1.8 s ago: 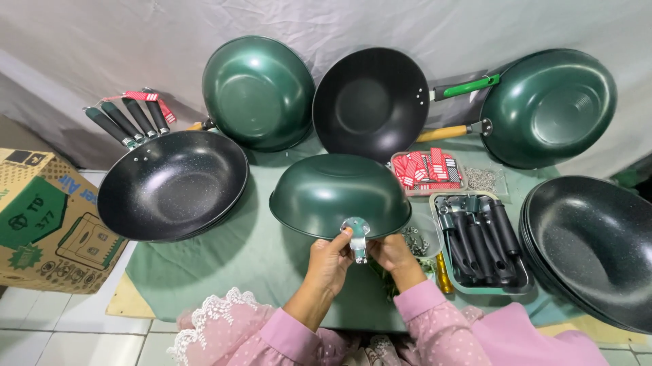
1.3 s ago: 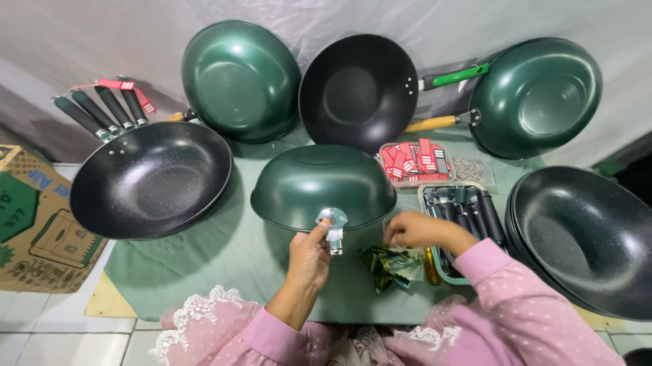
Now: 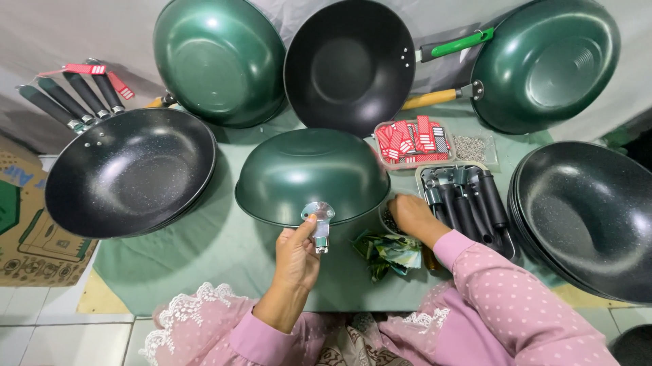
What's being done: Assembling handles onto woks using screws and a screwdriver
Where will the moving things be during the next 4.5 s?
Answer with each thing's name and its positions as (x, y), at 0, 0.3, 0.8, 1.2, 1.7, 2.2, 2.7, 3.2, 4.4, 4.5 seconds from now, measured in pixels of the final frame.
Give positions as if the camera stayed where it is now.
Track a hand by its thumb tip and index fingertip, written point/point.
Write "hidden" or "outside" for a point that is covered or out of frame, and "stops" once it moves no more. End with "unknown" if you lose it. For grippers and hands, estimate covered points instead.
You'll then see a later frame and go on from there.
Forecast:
silver metal handle bracket: (320, 224) (322, 224) (323, 226) (323, 225) (328, 222) (335, 228) stops
left hand: (314, 219)/(308, 216) (317, 218)/(311, 214) (318, 218)/(312, 215) (317, 219)/(311, 215) (324, 216)/(317, 209) (332, 216)/(325, 214) (331, 220)/(325, 216) stops
right hand: (394, 206)/(399, 211) (394, 209)/(400, 214) (398, 209)/(403, 212) (407, 204)/(407, 203) (379, 191)/(370, 183) (337, 209)/(327, 212) (332, 215)/(329, 215) (332, 214)/(332, 215) stops

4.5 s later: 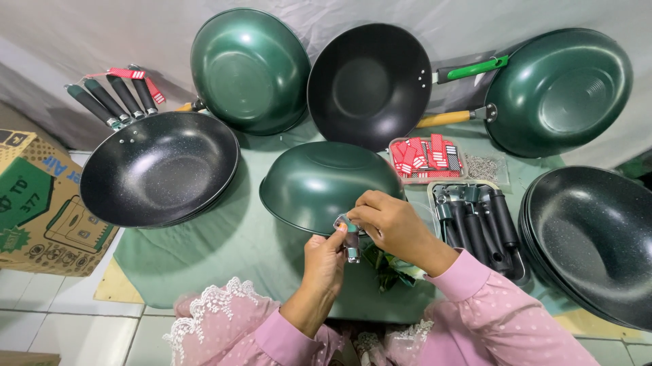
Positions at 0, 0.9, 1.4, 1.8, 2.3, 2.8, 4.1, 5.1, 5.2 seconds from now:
right hand: (350, 215)/(352, 217) (354, 215)/(350, 215) (350, 215)/(354, 217) (363, 201)/(362, 198) (353, 213)/(352, 217) stops

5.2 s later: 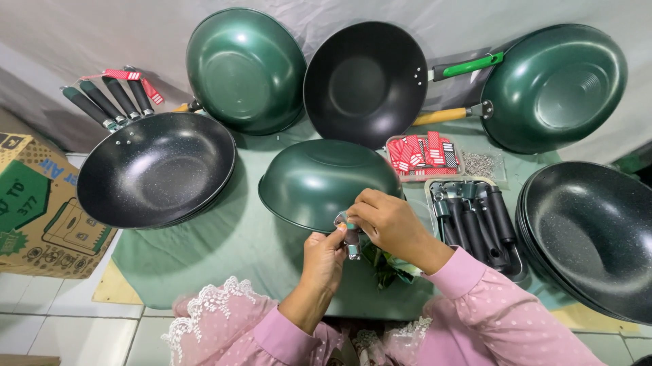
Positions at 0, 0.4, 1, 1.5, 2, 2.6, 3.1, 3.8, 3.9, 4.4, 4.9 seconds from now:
right hand: (348, 214)/(353, 214) (361, 199)/(360, 197) (350, 213)/(352, 216) (354, 206)/(357, 205) (352, 211)/(351, 215) (348, 213)/(354, 215) (355, 209)/(355, 210) (349, 214)/(355, 216) (353, 208)/(357, 209) (353, 212)/(352, 214) (350, 215)/(356, 218)

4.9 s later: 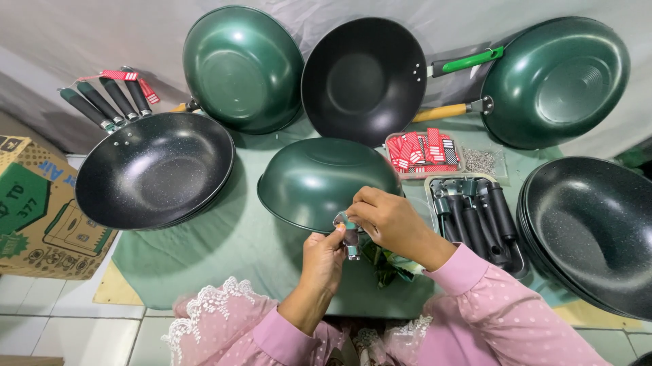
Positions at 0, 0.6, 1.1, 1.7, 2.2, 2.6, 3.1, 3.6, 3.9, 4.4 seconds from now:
left hand: (338, 230)/(337, 224) (339, 229)/(337, 223) (339, 229)/(337, 225) (337, 230)/(335, 225) (330, 223)/(327, 222) (326, 222)/(323, 222) (330, 218)/(324, 219) (329, 221)/(321, 222) (330, 221)/(322, 221) (325, 224)/(325, 219)
right hand: (347, 213)/(353, 216) (361, 197)/(362, 197) (346, 212)/(353, 216) (342, 215)/(352, 215) (407, 181)/(409, 179) (411, 215)/(412, 217) (403, 215)/(409, 224) (414, 221)/(416, 221) (372, 277)/(377, 272) (329, 260)/(331, 253)

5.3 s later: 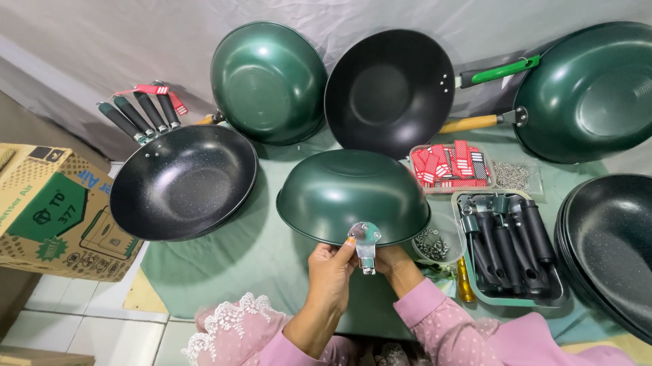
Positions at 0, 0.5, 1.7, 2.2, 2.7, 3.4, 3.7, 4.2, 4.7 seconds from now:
right hand: (377, 307)/(380, 300) (392, 324)/(396, 315) (444, 254)/(442, 256) (438, 225)/(441, 226) (432, 224)/(437, 224) (464, 195)/(459, 198) (383, 227)/(380, 223) (352, 237)/(354, 239) (350, 238)/(355, 240)

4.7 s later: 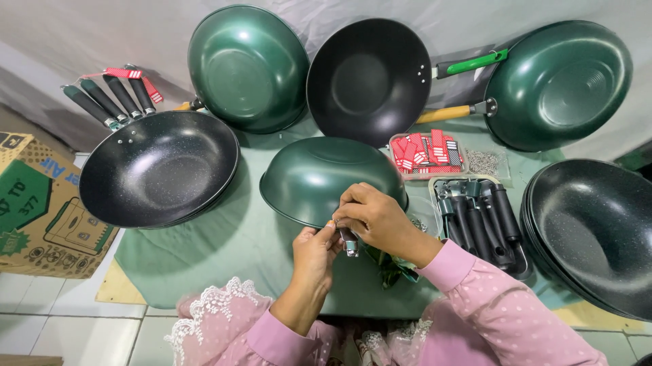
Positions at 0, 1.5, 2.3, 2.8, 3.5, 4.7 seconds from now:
right hand: (334, 219)/(339, 221) (336, 217)/(346, 218) (341, 215)/(337, 218) (336, 217)/(340, 218) (348, 204)/(347, 203) (346, 205)/(347, 204)

